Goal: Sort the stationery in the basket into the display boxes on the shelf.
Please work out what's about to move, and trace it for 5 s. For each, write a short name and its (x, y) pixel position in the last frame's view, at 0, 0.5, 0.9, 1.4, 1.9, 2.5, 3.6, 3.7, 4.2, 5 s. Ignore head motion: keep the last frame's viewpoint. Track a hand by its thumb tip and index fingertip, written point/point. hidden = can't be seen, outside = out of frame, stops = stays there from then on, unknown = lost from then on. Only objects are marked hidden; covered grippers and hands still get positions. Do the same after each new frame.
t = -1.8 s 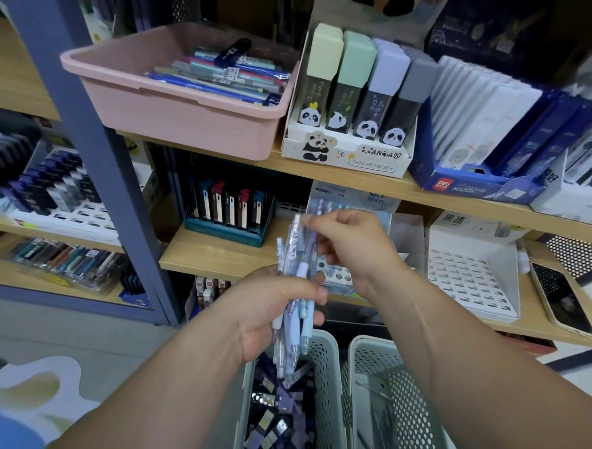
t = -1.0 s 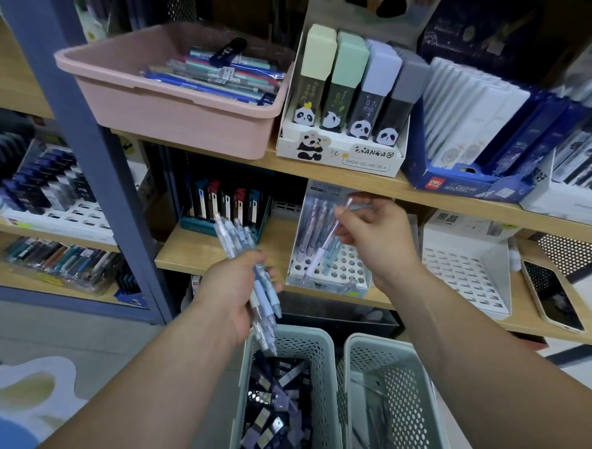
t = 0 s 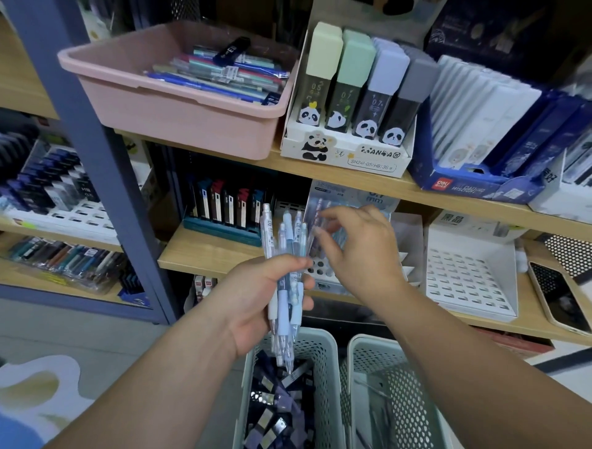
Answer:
bunch of blue and white mechanical pencils: (286, 287) (319, 313) (304, 298) (310, 303) (298, 307) (305, 293) (322, 296) (331, 298) (345, 308) (320, 294)
light blue mechanical pencil: hidden (328, 319) (347, 274) (356, 267) (383, 241) (368, 230) hidden hidden (370, 229) (370, 229)
light blue mechanical pencil: hidden hidden hidden hidden hidden hidden hidden hidden (363, 268) (385, 306)
left hand: (313, 261)/(316, 263) (354, 304)/(348, 301) (335, 279)/(333, 282) (337, 287)/(338, 286) (322, 291)/(329, 289) (330, 275)/(332, 268) (351, 288)/(356, 280) (366, 299)/(364, 285) (381, 309)/(384, 303) (351, 279)/(348, 276)
right hand: (318, 229)/(323, 222) (337, 269)/(344, 269) (374, 242)/(374, 240) (386, 234)/(384, 230) (406, 221)/(405, 223) (383, 214)/(386, 216) (365, 220)/(367, 220) (358, 225)/(359, 226) (365, 242)/(364, 246) (396, 313)/(393, 304)

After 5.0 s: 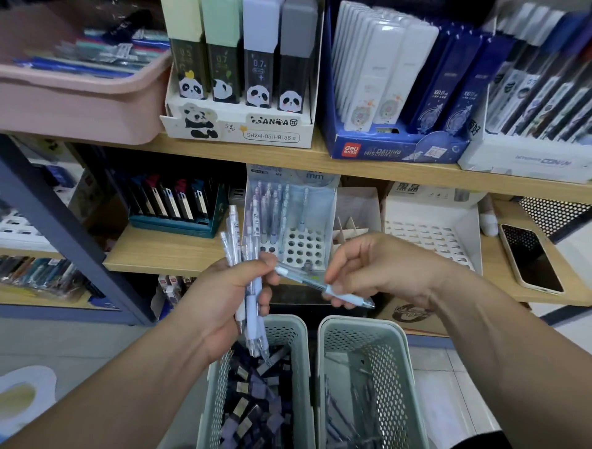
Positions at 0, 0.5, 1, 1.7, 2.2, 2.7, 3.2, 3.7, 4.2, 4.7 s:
bunch of blue and white mechanical pencils: (248, 282) (254, 287) (238, 293) (229, 287) (234, 291) (253, 298) (253, 299) (229, 298) (221, 297) (220, 298)
light blue mechanical pencil: (324, 287) (311, 319) (329, 234) (310, 216) (303, 219) stops
periwinkle mechanical pencil: hidden hidden hidden hidden hidden (271, 271) (293, 257) (305, 227) (275, 229) (273, 232)
left hand: (279, 263)/(280, 260) (286, 264)/(287, 265) (264, 268)/(272, 264) (252, 265)/(263, 258) (259, 267)/(268, 260) (286, 279)/(299, 275) (280, 274)/(286, 270) (251, 271)/(260, 268) (240, 268)/(254, 259) (235, 277)/(255, 257)
right hand: (332, 293)/(328, 284) (300, 302)/(275, 262) (342, 210)/(343, 192) (314, 205)/(316, 180) (307, 212)/(311, 197) (283, 211)/(291, 214) (311, 216)/(312, 214) (327, 201)/(331, 191) (276, 212)/(277, 193) (277, 219)/(275, 200)

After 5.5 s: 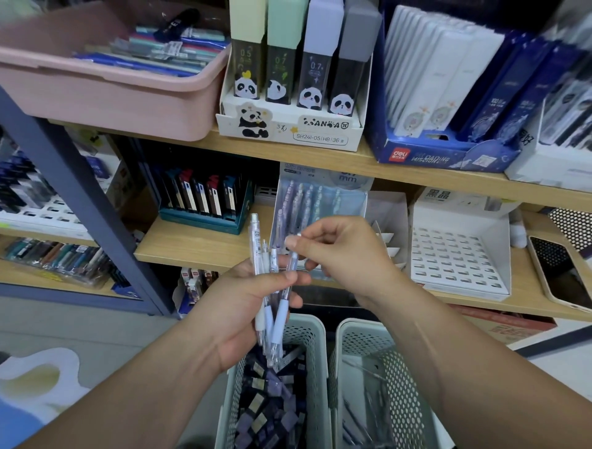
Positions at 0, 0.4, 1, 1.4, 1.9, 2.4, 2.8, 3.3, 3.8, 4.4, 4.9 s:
bunch of blue and white mechanical pencils: (269, 292) (260, 294) (254, 295) (252, 295) (262, 297) (283, 302) (265, 306) (259, 303) (263, 300) (275, 293) (272, 302)
periwinkle mechanical pencil: (285, 296) (293, 270) (306, 233) (303, 233) stops
periwinkle mechanical pencil: hidden hidden hidden hidden (275, 297) (304, 300) (348, 236) (334, 215) (333, 217) (337, 204) (337, 204)
white mechanical pencil: hidden hidden hidden hidden hidden hidden hidden hidden (274, 272) (294, 269) (309, 261)
white mechanical pencil: hidden hidden hidden hidden hidden hidden hidden hidden hidden (268, 277) (271, 297)
left hand: (299, 275)/(298, 259) (288, 269)/(298, 262) (267, 269)/(275, 264) (267, 274)/(275, 268) (282, 263)/(296, 258) (311, 270)/(326, 265) (287, 270)/(296, 274) (278, 261)/(276, 263) (281, 264)/(284, 265) (300, 255)/(310, 257) (302, 266)/(306, 273)
right hand: (287, 241)/(298, 244) (314, 225)/(319, 215) (312, 219)/(315, 206) (310, 225)/(311, 213) (298, 224)/(297, 213) (315, 264)/(307, 255) (364, 208)/(373, 197) (341, 205)/(345, 196) (335, 206)/(336, 183) (308, 230)/(309, 239) (334, 220)/(325, 222)

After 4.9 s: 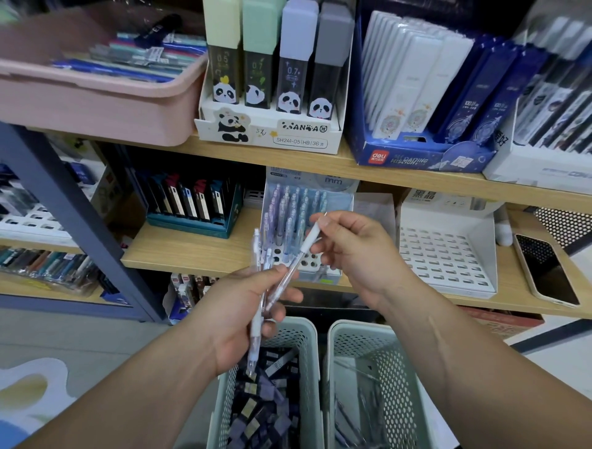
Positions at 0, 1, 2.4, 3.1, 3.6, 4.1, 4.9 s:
bunch of blue and white mechanical pencils: (258, 305) (227, 293) (221, 298) hidden hidden hidden hidden
white mechanical pencil: (295, 264) (286, 279) (277, 230) hidden hidden hidden hidden
white mechanical pencil: (257, 301) (224, 287) (222, 287) (269, 263) (283, 234) (277, 233) hidden
periwinkle mechanical pencil: hidden hidden (220, 312) (244, 297) (217, 299) (213, 296) (304, 273)
left hand: (288, 268)/(292, 276) (233, 237)/(264, 259) (226, 255)/(239, 263) (255, 250)/(273, 257) (219, 264)/(225, 256) (216, 259)/(223, 254) (314, 240)/(315, 242)
right hand: (319, 222)/(311, 225) (273, 266)/(269, 222) (282, 224)/(281, 203) (283, 223)/(291, 201) (277, 217)/(290, 204) (273, 227)/(285, 217) (326, 233)/(332, 215)

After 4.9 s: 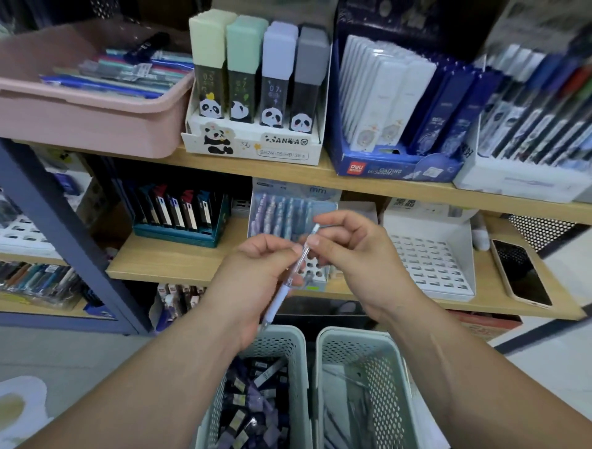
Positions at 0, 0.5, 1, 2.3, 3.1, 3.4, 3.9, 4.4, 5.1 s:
periwinkle mechanical pencil: (289, 280) (318, 227) (299, 228) hidden hidden hidden hidden hidden hidden
bunch of purple and white mechanical pencils: hidden hidden hidden (349, 437) (339, 433) (337, 431) (335, 425) stops
left hand: (298, 247)/(299, 249) (248, 221)/(246, 214) (247, 211)/(248, 215) (324, 412)/(311, 407) (318, 427)/(300, 422) (319, 428)/(302, 421) (319, 428)/(301, 421) (319, 428)/(303, 422) (317, 426)/(302, 426)
right hand: (310, 240)/(315, 223) (326, 216)/(331, 202) (305, 222)/(304, 205) (352, 394)/(353, 374) (335, 416)/(334, 419) (355, 436)/(362, 408) (336, 439)/(347, 433) (319, 416)/(334, 423) (313, 419)/(316, 425)

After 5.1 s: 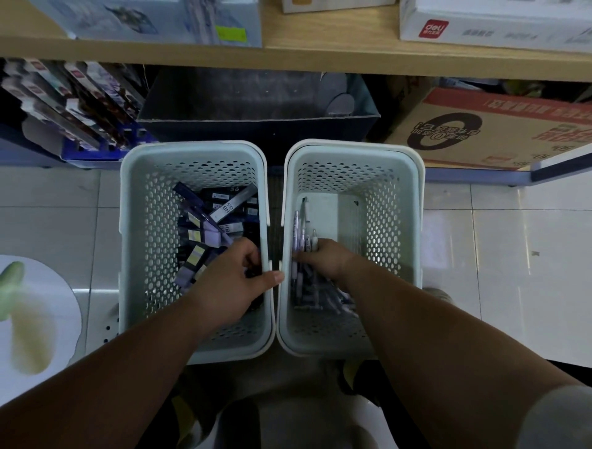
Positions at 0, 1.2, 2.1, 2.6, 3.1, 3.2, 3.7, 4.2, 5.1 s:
bunch of purple and white mechanical pencils: (308, 259) (328, 257) (336, 262) (352, 240) (382, 219) (384, 224) (403, 194) (380, 231) (522, 211)
white mechanical pencil: hidden (316, 200) (242, 150) (259, 201) (325, 225) (321, 220) (254, 247) (252, 289) (253, 258)
left hand: (281, 269)/(262, 269) (268, 201)/(254, 202) (236, 121)/(250, 122) (271, 202)/(281, 210) (360, 234)/(350, 236) (357, 227)/(350, 231) (304, 208)/(306, 209) (318, 262)/(297, 267) (310, 187)/(310, 202)
right hand: (290, 253)/(297, 256) (317, 260)/(319, 263) (315, 253)/(317, 253) (336, 210)/(338, 212) (355, 185)/(352, 197) (364, 184)/(361, 193) (371, 140)/(382, 145) (368, 175)/(374, 182) (419, 107)/(422, 116)

